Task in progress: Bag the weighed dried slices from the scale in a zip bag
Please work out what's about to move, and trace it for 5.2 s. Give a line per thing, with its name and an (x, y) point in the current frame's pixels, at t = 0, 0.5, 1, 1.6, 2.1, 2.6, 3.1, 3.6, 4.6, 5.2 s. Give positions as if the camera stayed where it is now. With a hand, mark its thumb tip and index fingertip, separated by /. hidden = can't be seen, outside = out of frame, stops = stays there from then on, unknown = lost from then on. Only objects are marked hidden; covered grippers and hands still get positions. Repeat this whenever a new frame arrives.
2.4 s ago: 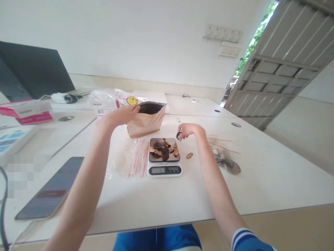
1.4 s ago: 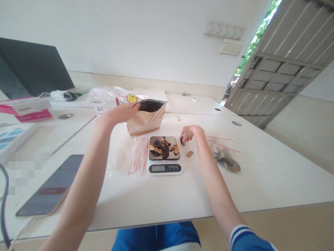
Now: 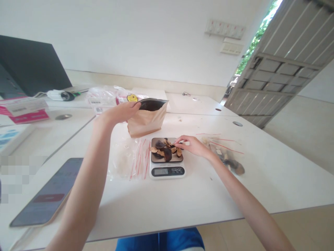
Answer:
brown paper pouch: hidden (148, 118) (147, 117) (143, 113) stops
clear zip bag with red seal: hidden hidden hidden hidden hidden hidden (132, 159) (162, 138) (147, 145) (142, 149)
tan dried slice: (178, 145) (183, 147) (187, 148) hidden hidden hidden hidden hidden hidden hidden
right hand: (177, 143)/(176, 143) (186, 151)/(182, 144) (185, 150)/(186, 148) (188, 149)/(185, 146) (186, 147)/(178, 143) (187, 146)/(182, 142) (188, 147)/(183, 144) (168, 137)/(167, 138) (178, 140)/(174, 139) (180, 153)/(173, 150)

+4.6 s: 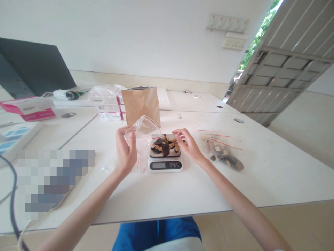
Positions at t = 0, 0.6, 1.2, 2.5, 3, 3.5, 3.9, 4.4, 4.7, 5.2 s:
clear zip bag with red seal: (145, 139) (140, 144) (141, 145) hidden hidden (142, 148) stops
bunch of dried slices: (164, 146) (164, 146) (164, 146) (164, 146) (162, 144) (165, 140) (150, 140) (142, 147) (138, 150) (139, 150)
left hand: (132, 133)/(133, 131) (126, 138)/(128, 135) (128, 143)/(129, 134) unknown
right hand: (175, 135)/(172, 135) (178, 148)/(171, 145) (176, 154)/(175, 152) (158, 157)/(155, 148) (162, 152)/(159, 151) (173, 137)/(170, 137) (154, 136)/(150, 133) (155, 120)/(151, 118) (157, 144)/(155, 134) (161, 133)/(160, 124)

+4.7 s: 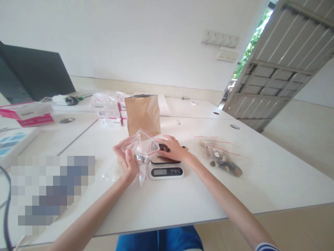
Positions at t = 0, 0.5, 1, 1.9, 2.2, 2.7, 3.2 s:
clear zip bag with red seal: (142, 153) (144, 153) (144, 154) (146, 154) (148, 160) (157, 159) (162, 162)
bunch of dried slices: (142, 157) (143, 157) (144, 158) (146, 154) (151, 160) (164, 172) (179, 174)
left hand: (126, 150)/(125, 144) (130, 150)/(129, 143) (132, 149)/(132, 141) (131, 150)/(131, 145) (136, 157)/(135, 148) (144, 165)/(141, 158) (148, 162)/(147, 156)
right hand: (158, 150)/(156, 140) (162, 139)/(161, 130) (150, 146)/(142, 128) (172, 148)/(171, 146) (159, 147)/(158, 147) (158, 174)/(162, 151) (182, 155)/(178, 155)

